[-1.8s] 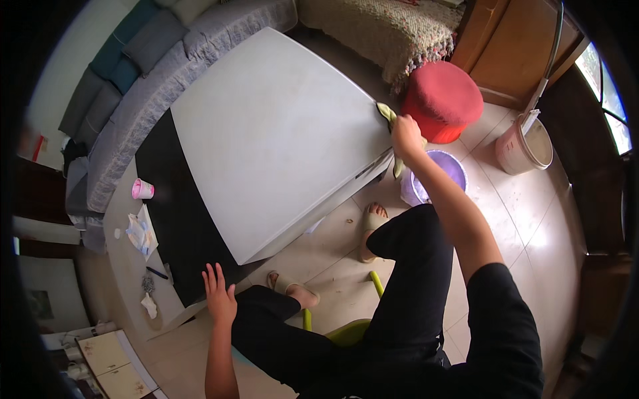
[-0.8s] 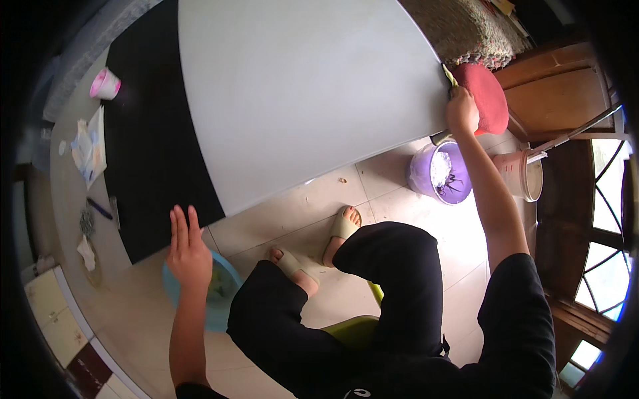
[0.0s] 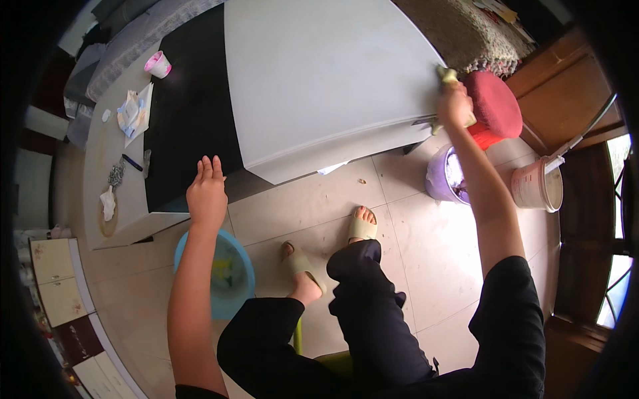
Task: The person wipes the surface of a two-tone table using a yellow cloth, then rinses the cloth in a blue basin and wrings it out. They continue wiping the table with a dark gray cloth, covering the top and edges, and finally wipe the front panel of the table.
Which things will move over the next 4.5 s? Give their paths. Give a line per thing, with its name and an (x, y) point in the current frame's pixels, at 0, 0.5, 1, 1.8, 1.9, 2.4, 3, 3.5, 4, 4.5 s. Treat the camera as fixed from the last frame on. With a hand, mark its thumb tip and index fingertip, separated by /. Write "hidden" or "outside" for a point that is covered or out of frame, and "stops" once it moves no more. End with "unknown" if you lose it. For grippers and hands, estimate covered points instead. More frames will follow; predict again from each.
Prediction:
yellow and dark gray two-sided cloth: (447, 88) (375, 128) (271, 163) (210, 281) (217, 278) (234, 259) (221, 265) (220, 254) (230, 262) (214, 251)
left hand: (220, 176)/(215, 157) (206, 226)/(208, 208) (256, 273)/(238, 249) (184, 285)/(193, 283) (194, 281)/(194, 280) (223, 261)/(230, 260) (213, 269)/(207, 268) (217, 254)/(224, 260) (225, 267)/(224, 263) (204, 253)/(208, 255)
right hand: (442, 89)/(443, 86) (382, 126)/(376, 104) (271, 133)/(262, 137) (212, 263)/(219, 249) (220, 260)/(229, 246) (233, 249)/(243, 257) (223, 248)/(232, 250) (220, 247)/(221, 246) (224, 250)/(236, 252) (202, 243)/(208, 251)

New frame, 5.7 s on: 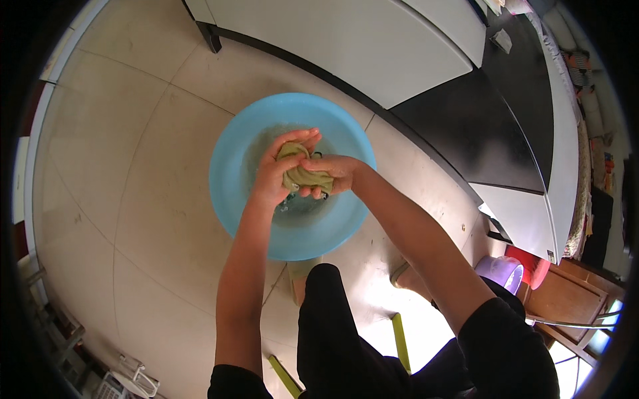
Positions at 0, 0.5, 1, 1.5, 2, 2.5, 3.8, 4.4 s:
yellow and dark gray two-sided cloth: (302, 172) (290, 161) (309, 171) (278, 160) (380, 86) (574, 263) (557, 263) (570, 239)
left hand: (302, 149)/(303, 132) (284, 142)/(288, 139) (299, 152)/(299, 145) (274, 134)/(277, 150) (399, 107)/(385, 67) (568, 271)/(582, 255) (578, 246)/(576, 243) (596, 203)/(588, 205)
right hand: (300, 159)/(289, 175) (288, 176)/(291, 164) (300, 148)/(299, 172) (279, 144)/(286, 140) (388, 126)/(389, 98) (570, 273)/(572, 260) (580, 275)/(582, 277) (571, 255)/(571, 251)

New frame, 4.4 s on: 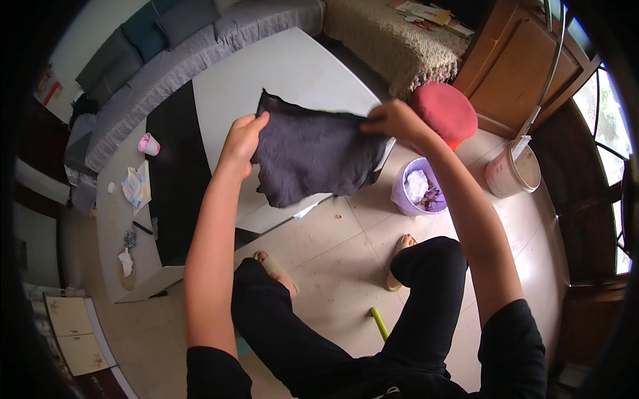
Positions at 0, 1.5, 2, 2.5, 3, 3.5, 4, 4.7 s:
yellow and dark gray two-sided cloth: (316, 152) (320, 148) (383, 137) (397, 143) (396, 147) (396, 144) (391, 148) (390, 146)
left hand: (264, 114)/(272, 124) (241, 192)/(244, 184) (241, 192)/(245, 186) (231, 199)/(235, 193) (236, 200)/(240, 194) (242, 199)/(246, 194) (250, 197)/(254, 193) (261, 198)/(266, 195)
right hand: (363, 129)/(368, 119) (314, 151)/(323, 132) (373, 133)/(405, 138) (403, 124)/(406, 132) (400, 128)/(402, 138) (396, 131)/(395, 142) (392, 132)/(393, 140) (400, 123)/(401, 136)

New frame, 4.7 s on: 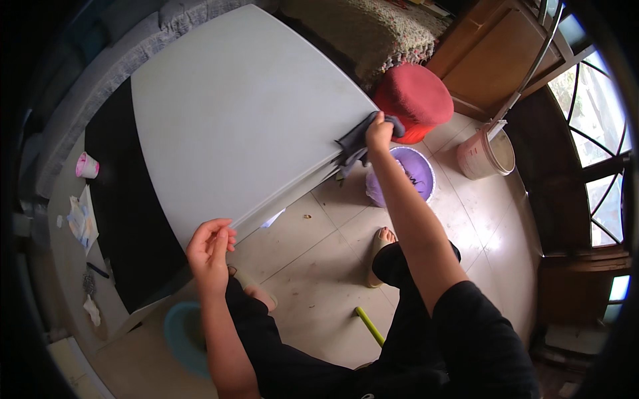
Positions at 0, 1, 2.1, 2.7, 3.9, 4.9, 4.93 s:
yellow and dark gray two-sided cloth: (363, 137) (335, 131) (350, 107) (315, 134) (332, 115) (348, 109) (349, 101)
left hand: (223, 228)/(227, 221) (315, 283)/(319, 280) (406, 311)/(409, 314) (346, 299)/(347, 299) (376, 338)/(380, 342) (325, 236)/(323, 227) (324, 232)/(322, 223)
right hand: (376, 111)/(374, 125) (304, 131)/(306, 108) (329, 95)/(340, 76) (297, 158)/(291, 133) (310, 119)/(315, 90) (320, 99)/(326, 82) (324, 87)/(330, 72)

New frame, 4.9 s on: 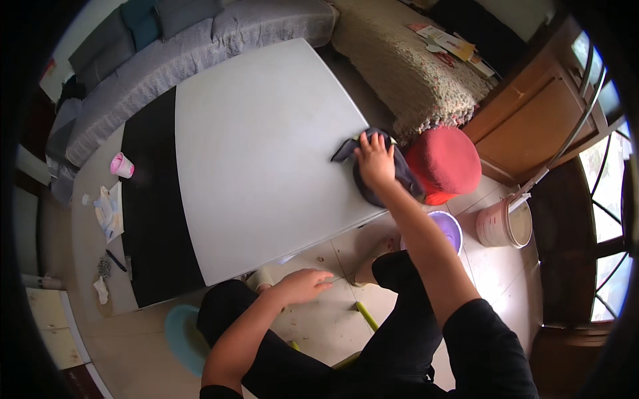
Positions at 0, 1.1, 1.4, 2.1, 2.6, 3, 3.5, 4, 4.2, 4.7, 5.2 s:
yellow and dark gray two-sided cloth: (377, 166) (343, 136) (349, 171) (376, 175) (322, 205) (361, 178) (358, 188) (330, 196) (289, 215) (297, 214) (291, 216)
left hand: (328, 285)/(329, 275) (338, 297)/(331, 288) (334, 294)/(330, 285) (298, 281)/(304, 273) (215, 246)/(204, 228) (210, 250)/(195, 229) (213, 248)/(197, 228) unknown
right hand: (357, 149)/(365, 133) (314, 132)/(325, 111) (330, 191)/(332, 165) (357, 182)/(368, 158) (298, 235)/(301, 202) (318, 201)/(317, 183) (335, 202)/(336, 204) (305, 214)/(311, 211) (276, 235)/(281, 227) (268, 239)/(269, 229) (261, 242)/(261, 236)

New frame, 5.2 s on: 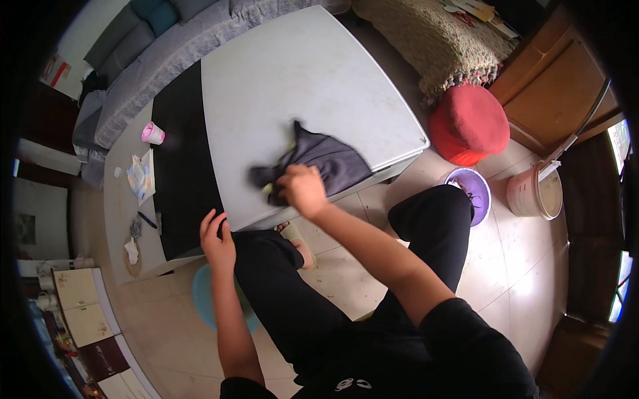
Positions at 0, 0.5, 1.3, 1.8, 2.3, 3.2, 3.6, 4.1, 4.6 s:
yellow and dark gray two-sided cloth: (315, 166) (332, 161) (305, 162) (313, 160) (333, 154) (361, 143) (366, 144) (368, 128) (356, 101)
left hand: (225, 223)/(223, 214) (272, 182)/(273, 169) (303, 170)/(308, 154) (334, 174)/(343, 156) (361, 167)/(355, 154) (393, 155)/(388, 143) (399, 157)/(394, 145) (398, 134)/(388, 123) (381, 91)/(370, 88)
right hand: (285, 192)/(285, 186) (306, 191)/(298, 178) (443, 143)/(440, 138) (452, 117)/(449, 113) (446, 126)/(441, 126) (448, 137)/(448, 139) (451, 131)/(449, 133) (456, 131)/(452, 133) (446, 123)/(442, 124)

